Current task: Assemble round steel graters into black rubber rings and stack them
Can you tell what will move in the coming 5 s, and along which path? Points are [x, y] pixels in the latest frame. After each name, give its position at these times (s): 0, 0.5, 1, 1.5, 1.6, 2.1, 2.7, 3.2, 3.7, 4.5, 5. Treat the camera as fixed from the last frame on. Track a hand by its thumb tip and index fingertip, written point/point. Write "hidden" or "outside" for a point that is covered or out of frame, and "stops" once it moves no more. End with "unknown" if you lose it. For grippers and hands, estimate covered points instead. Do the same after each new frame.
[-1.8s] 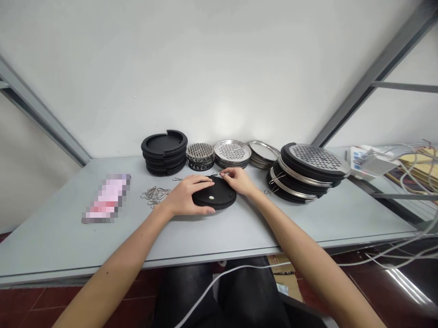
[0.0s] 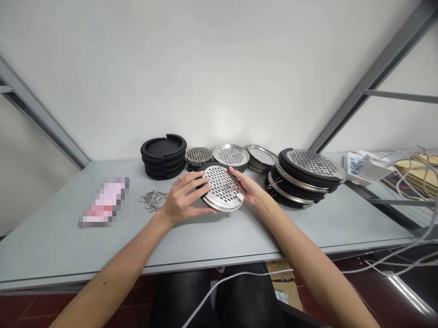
round steel grater in black rubber ring: [221, 188] [214, 191] [198, 176] [206, 187] [207, 189] [206, 183] [208, 181] [209, 177] [207, 168] [246, 165] [306, 154]
left hand: [215, 211]/[214, 189] [208, 221]/[207, 184] [189, 181]/[184, 174] [207, 195]/[202, 187] [207, 196]/[202, 186] [194, 192]/[197, 177] [191, 187]/[196, 179] [191, 181]/[193, 170] [186, 175]/[189, 168] [190, 175]/[190, 164] [194, 181]/[196, 173]
right hand: [227, 168]/[219, 173] [222, 174]/[214, 180] [231, 164]/[224, 187] [223, 188]/[213, 176] [217, 193]/[211, 181] [223, 185]/[218, 178] [227, 182]/[222, 175] [237, 167]/[227, 169] [227, 182]/[227, 181] [272, 183]/[266, 168] [329, 167]/[322, 157]

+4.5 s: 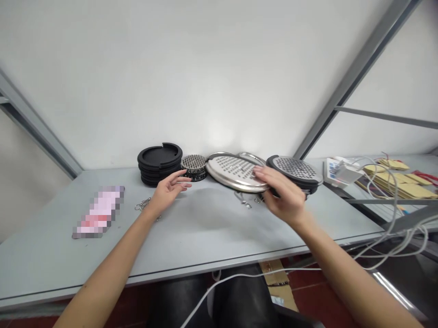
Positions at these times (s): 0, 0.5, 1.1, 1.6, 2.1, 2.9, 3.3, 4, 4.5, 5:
round steel grater in black rubber ring: [238, 172] [289, 161] [295, 166] [295, 165] [297, 165] [297, 165] stops
left hand: [187, 183]/[186, 172] [191, 188]/[192, 180] [193, 189]/[194, 183] [194, 190]/[195, 185] [194, 191]/[194, 185] [195, 193]/[195, 187] [193, 190]/[194, 187] [197, 200]/[200, 194] stops
right hand: [261, 188]/[255, 175] [309, 173]/[302, 164] [307, 181]/[305, 171] [307, 180]/[305, 169] [307, 181]/[307, 170] [320, 177]/[316, 167] [243, 195]/[234, 190] [210, 196]/[206, 191] [231, 173]/[229, 166] [240, 166]/[241, 163]

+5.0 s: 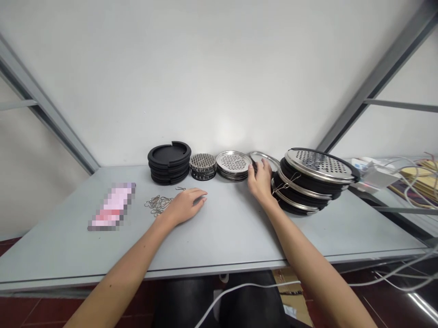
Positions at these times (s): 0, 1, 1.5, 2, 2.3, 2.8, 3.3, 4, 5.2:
plain round steel tray: [264, 160] [264, 160] [262, 158] [245, 156] [227, 164] [213, 184] [215, 197] [214, 199] [209, 200]
left hand: [205, 199]/[209, 194] [206, 200]/[211, 186] [207, 201]/[212, 188] [207, 200]/[213, 191] [201, 190]/[202, 173] [198, 187]/[201, 182] [213, 212]/[216, 206] [209, 215]/[206, 187] [207, 221]/[205, 191]
right hand: [251, 166]/[252, 162] [249, 165]/[250, 169] [252, 163]/[251, 162] [254, 165]/[249, 156] [236, 181]/[227, 173] [226, 187]/[222, 179] [216, 195]/[213, 192] [219, 212]/[216, 187] [214, 212]/[218, 185]

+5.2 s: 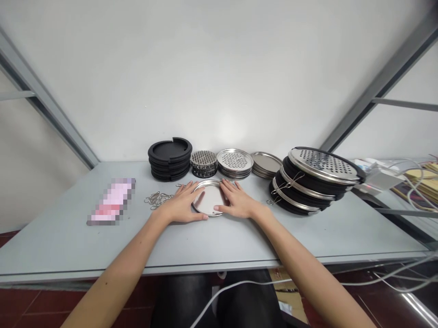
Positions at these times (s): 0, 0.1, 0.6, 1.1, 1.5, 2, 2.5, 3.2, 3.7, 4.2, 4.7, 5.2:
small toothed steel grater disc: [204, 158] [204, 158] [204, 158] [204, 158] [204, 158] [204, 158] [204, 158] [204, 158] [204, 158] [206, 157] [203, 158] [209, 149]
right hand: [214, 209]/[218, 183] [215, 215]/[217, 183] [219, 192]/[220, 173] [221, 186]/[227, 168] [226, 183]/[232, 166] [226, 183]/[229, 167] [218, 187]/[217, 172] [212, 177]/[211, 165] [211, 179]/[211, 163] [212, 178]/[211, 163] [215, 174]/[210, 160] [220, 168]/[215, 153]

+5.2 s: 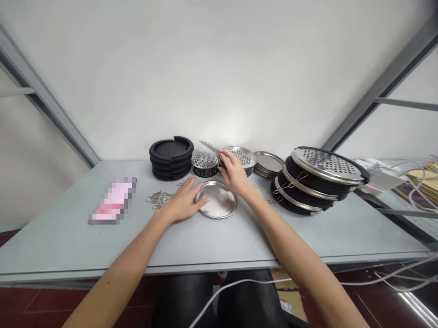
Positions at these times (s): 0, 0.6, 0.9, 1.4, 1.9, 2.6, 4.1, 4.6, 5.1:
small toothed steel grater disc: [213, 149] [231, 172] [222, 183] [218, 185] [216, 185] [217, 193] [218, 198] stops
left hand: [208, 200]/[204, 184] [203, 188]/[201, 177] [199, 184]/[200, 178] [202, 187]/[204, 186] [201, 185]/[203, 187] [204, 195]/[204, 197] [208, 205]/[209, 208] stops
right hand: [222, 168]/[217, 153] [246, 180]/[239, 182] [241, 184]/[236, 187] [239, 184]/[236, 187] [235, 186]/[232, 184] [233, 185]/[230, 183] [238, 189]/[228, 190] [239, 191]/[228, 194] [238, 191]/[228, 194]

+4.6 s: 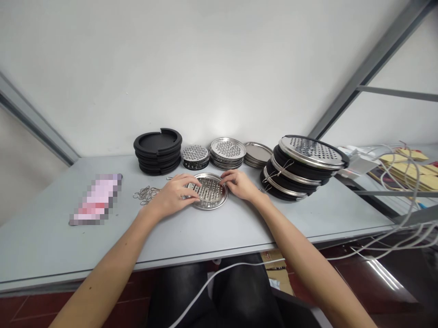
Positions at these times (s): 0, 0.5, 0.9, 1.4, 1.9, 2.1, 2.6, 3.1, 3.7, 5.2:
left hand: [198, 197]/[200, 201] [199, 199]/[199, 202] [199, 199]/[198, 197] [197, 198]/[189, 166] [197, 198]/[191, 169] [197, 198]/[192, 172] [196, 199]/[196, 177] [196, 199]/[196, 182] [194, 198]/[193, 185] [174, 197]/[178, 184]
right hand: [229, 182]/[218, 186] [229, 182]/[218, 186] [230, 181]/[219, 182] [225, 180]/[219, 181] [215, 193]/[216, 193] [216, 194]/[215, 195] [218, 199]/[216, 202] [221, 197]/[218, 200] [219, 189]/[213, 183] [226, 193]/[220, 183]

